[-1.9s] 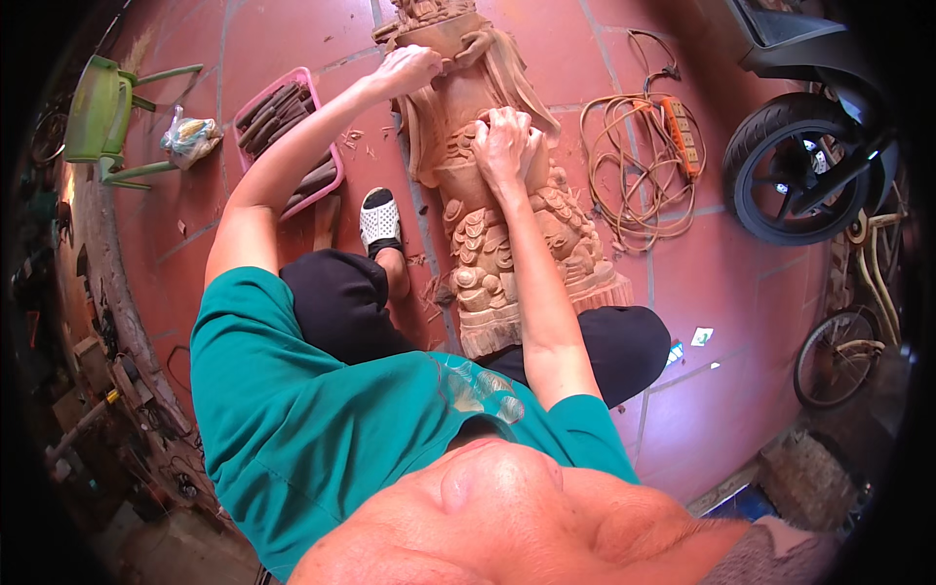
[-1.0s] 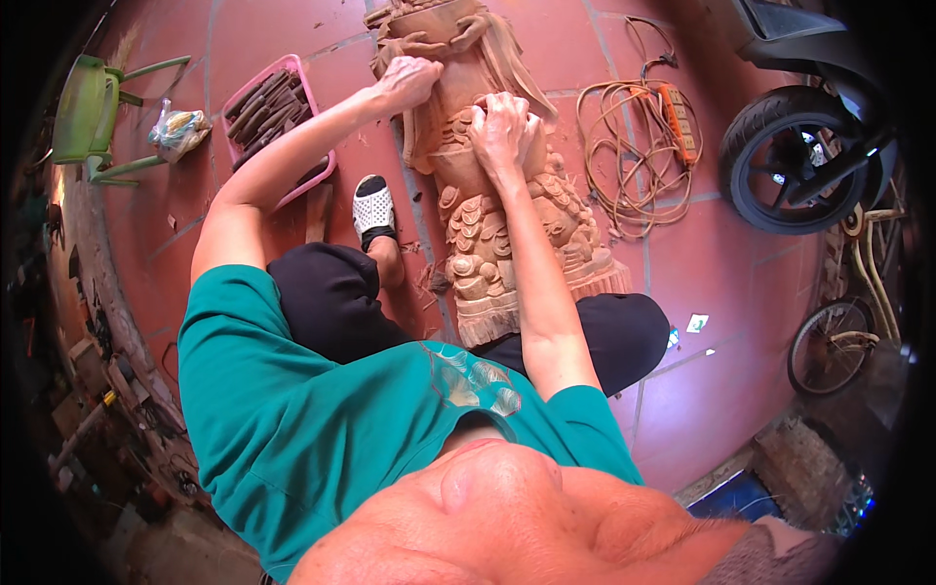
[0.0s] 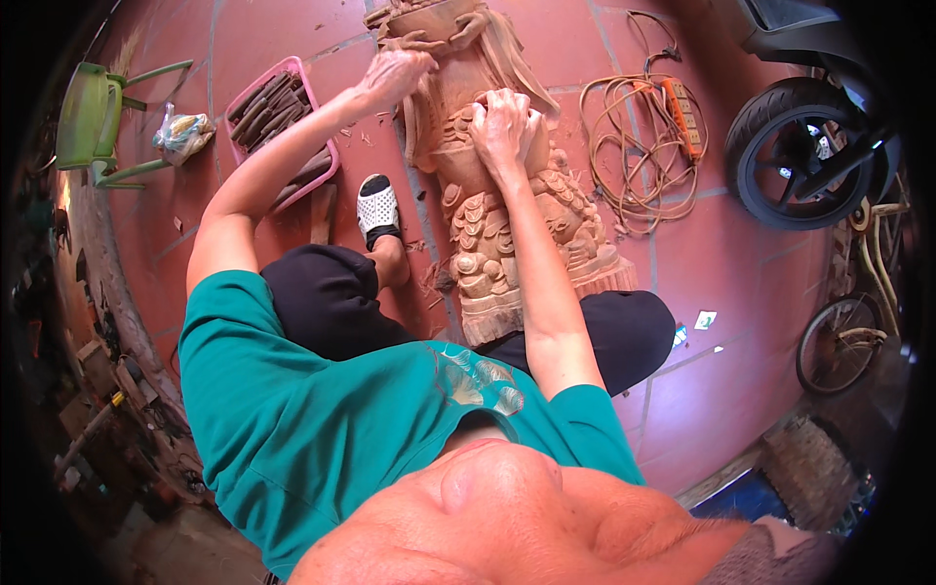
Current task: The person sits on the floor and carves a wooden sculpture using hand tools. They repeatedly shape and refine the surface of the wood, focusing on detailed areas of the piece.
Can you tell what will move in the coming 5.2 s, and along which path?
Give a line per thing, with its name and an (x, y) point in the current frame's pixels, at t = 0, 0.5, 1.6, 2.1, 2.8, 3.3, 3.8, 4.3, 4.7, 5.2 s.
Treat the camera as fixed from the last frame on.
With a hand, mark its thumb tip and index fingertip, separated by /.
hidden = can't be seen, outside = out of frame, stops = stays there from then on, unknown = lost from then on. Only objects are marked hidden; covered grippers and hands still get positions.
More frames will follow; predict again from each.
small flat metal scraper blade: hidden hidden hidden (438, 29) (439, 34) (429, 34) (420, 35) (414, 29) (409, 25) (399, 31)
left hand: (421, 68)/(428, 64) (427, 86)/(435, 86) (429, 118)/(438, 113) (426, 40)/(435, 34) (426, 40)/(436, 35) (388, 42)/(391, 38) (398, 44)/(413, 35) (408, 31)/(416, 25) (399, 30)/(406, 23) (388, 36)/(395, 31)

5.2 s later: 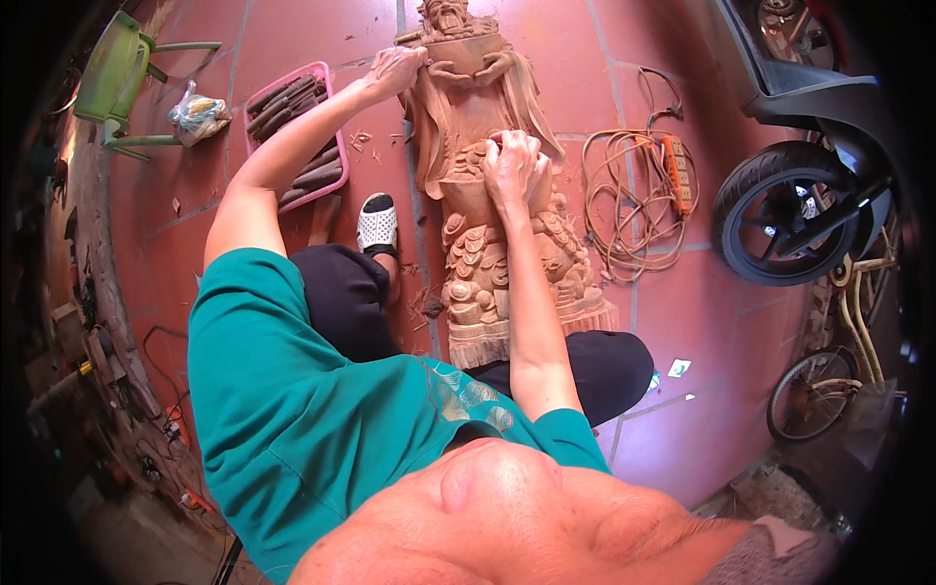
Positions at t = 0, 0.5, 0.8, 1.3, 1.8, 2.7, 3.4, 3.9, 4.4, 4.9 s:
small flat metal scraper blade: (427, 57) (440, 52) (439, 52) (436, 52) (434, 52) (510, 101) (554, 139) (559, 134) (552, 123) (508, 96)
left hand: (416, 60)/(423, 56) (432, 56)/(433, 52) (424, 48)/(427, 45) (426, 53)/(428, 51) (428, 54)/(426, 56) (495, 88)/(495, 102) (546, 122)/(532, 138) (553, 115)/(544, 131) (542, 107)/(536, 119) (495, 86)/(501, 95)
right hand: (491, 142)/(495, 140) (493, 143)/(497, 140) (493, 142)/(497, 139) (495, 143)/(497, 141) (493, 142)/(496, 138) (492, 115)/(498, 101) (604, 149)/(583, 147) (580, 137)/(569, 143) (623, 110)/(615, 119) (644, 127)/(672, 111)

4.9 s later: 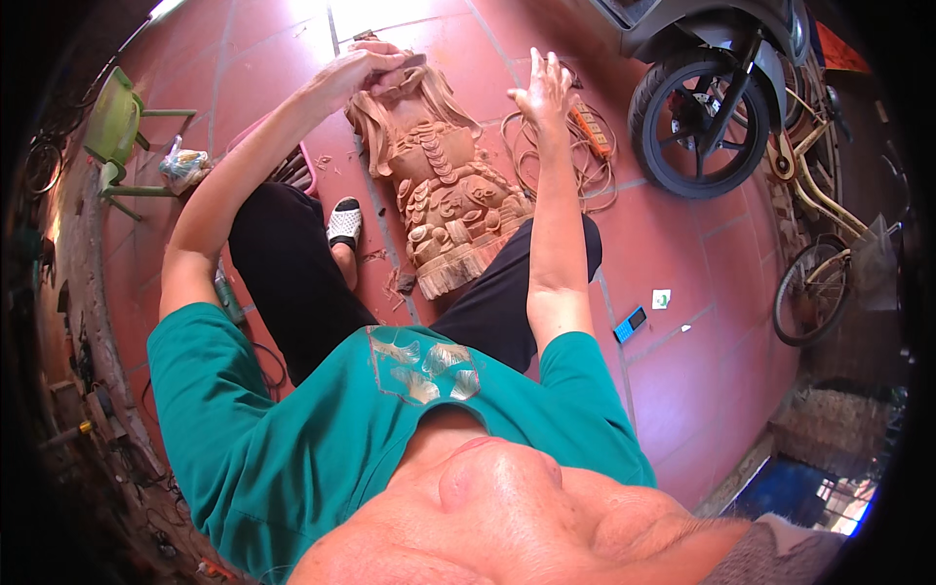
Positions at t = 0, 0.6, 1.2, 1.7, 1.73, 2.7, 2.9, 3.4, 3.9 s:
small flat metal scraper blade: (412, 60) (396, 50) (364, 70) (388, 75) (387, 74) (351, 75) (352, 76) (354, 74) (363, 78)
left hand: (403, 55)/(408, 62) (385, 51)/(396, 50) (357, 71)/(368, 66) (380, 84)/(386, 76) (379, 85)/(385, 78) (367, 78)/(371, 76) (371, 84)/(376, 84) (366, 83)/(373, 81) (366, 77)/(371, 75)
right hand: (524, 73)/(537, 53) (450, 115)/(458, 112) (436, 127)/(442, 127) stops

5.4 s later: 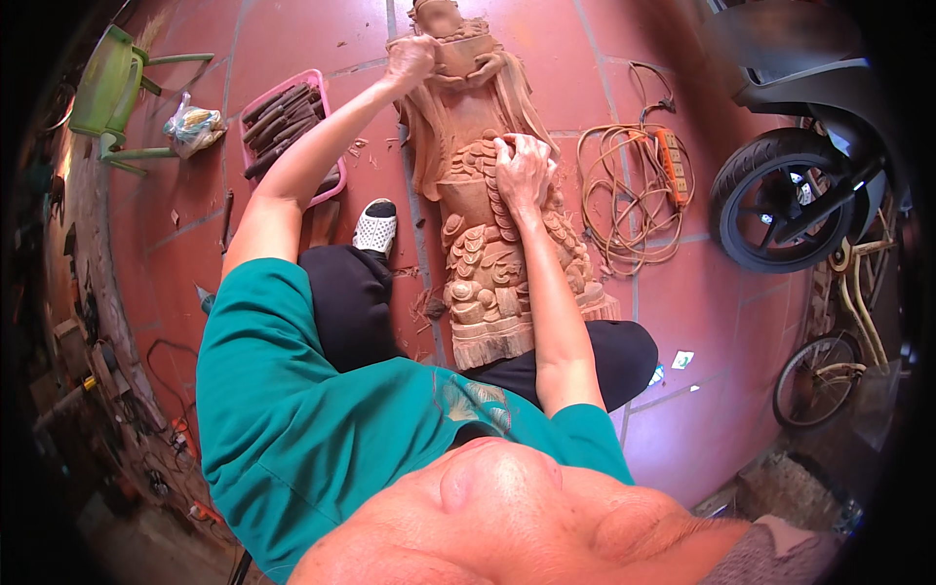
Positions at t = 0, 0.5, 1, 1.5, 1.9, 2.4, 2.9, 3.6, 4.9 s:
small flat metal scraper blade: (398, 42) (404, 44) (457, 72) (457, 75) (460, 76) (465, 75) (456, 73) (456, 78) hidden
left hand: (431, 53)/(440, 49) (442, 61)/(452, 61) (444, 67)/(455, 67) (442, 77)/(452, 74) (449, 75)/(456, 75) (449, 73)/(461, 72) (441, 68)/(455, 65) (443, 80)/(450, 81) (426, 71)/(421, 71)

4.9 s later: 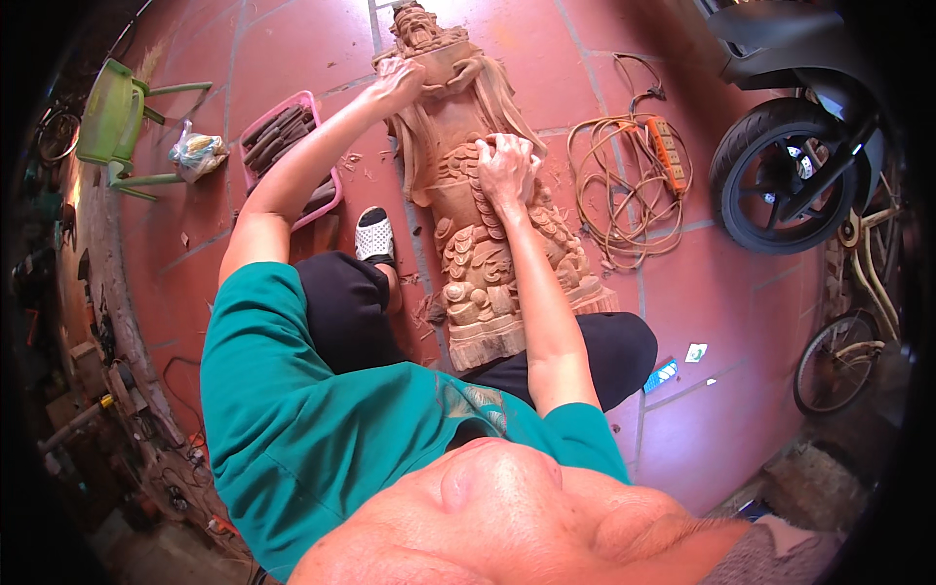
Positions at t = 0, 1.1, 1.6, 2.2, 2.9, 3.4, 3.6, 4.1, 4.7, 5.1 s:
small flat metal scraper blade: hidden (421, 78) (427, 79) (421, 76) (378, 78) (398, 61) (384, 63) (406, 63) stops
left hand: (409, 81)/(405, 82) (411, 80)/(410, 80) (421, 79)/(416, 76) (415, 77)/(404, 79) (377, 85)/(373, 86) (396, 77)/(391, 75) (379, 72)/(373, 72) (401, 63)/(400, 65) (410, 65)/(408, 69) (412, 64)/(411, 65)

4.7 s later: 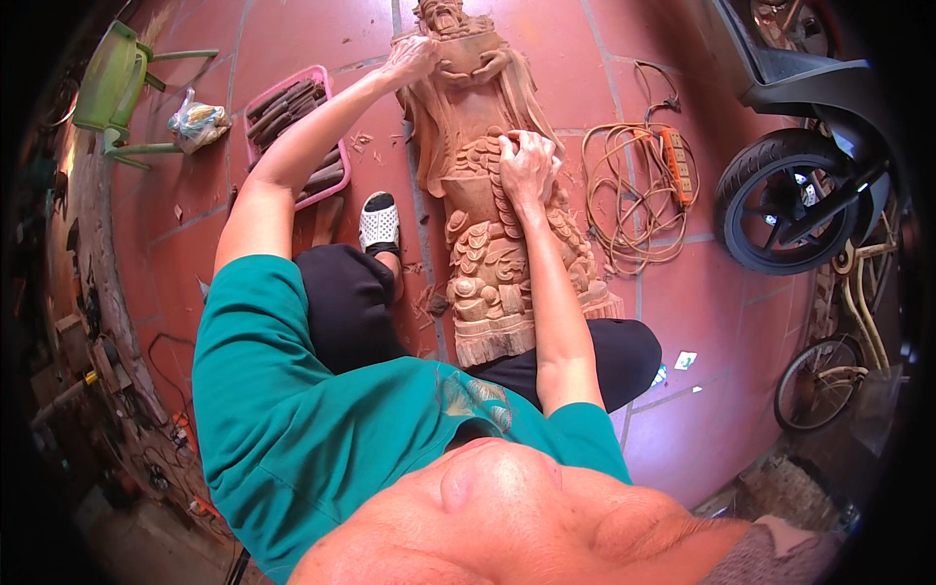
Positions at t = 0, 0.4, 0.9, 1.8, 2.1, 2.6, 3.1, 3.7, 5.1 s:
small flat metal scraper blade: (436, 51) (434, 51) (432, 55) (443, 48) (459, 53) (464, 67) (485, 57) (474, 51) (468, 44)
left hand: (431, 51)/(428, 54) (433, 50)/(431, 51) (432, 51)/(431, 51) (441, 41)/(438, 44) (453, 51)/(452, 52) (450, 72)/(457, 68) (480, 65)/(481, 60) (466, 60)/(469, 58) (459, 65)/(461, 62)

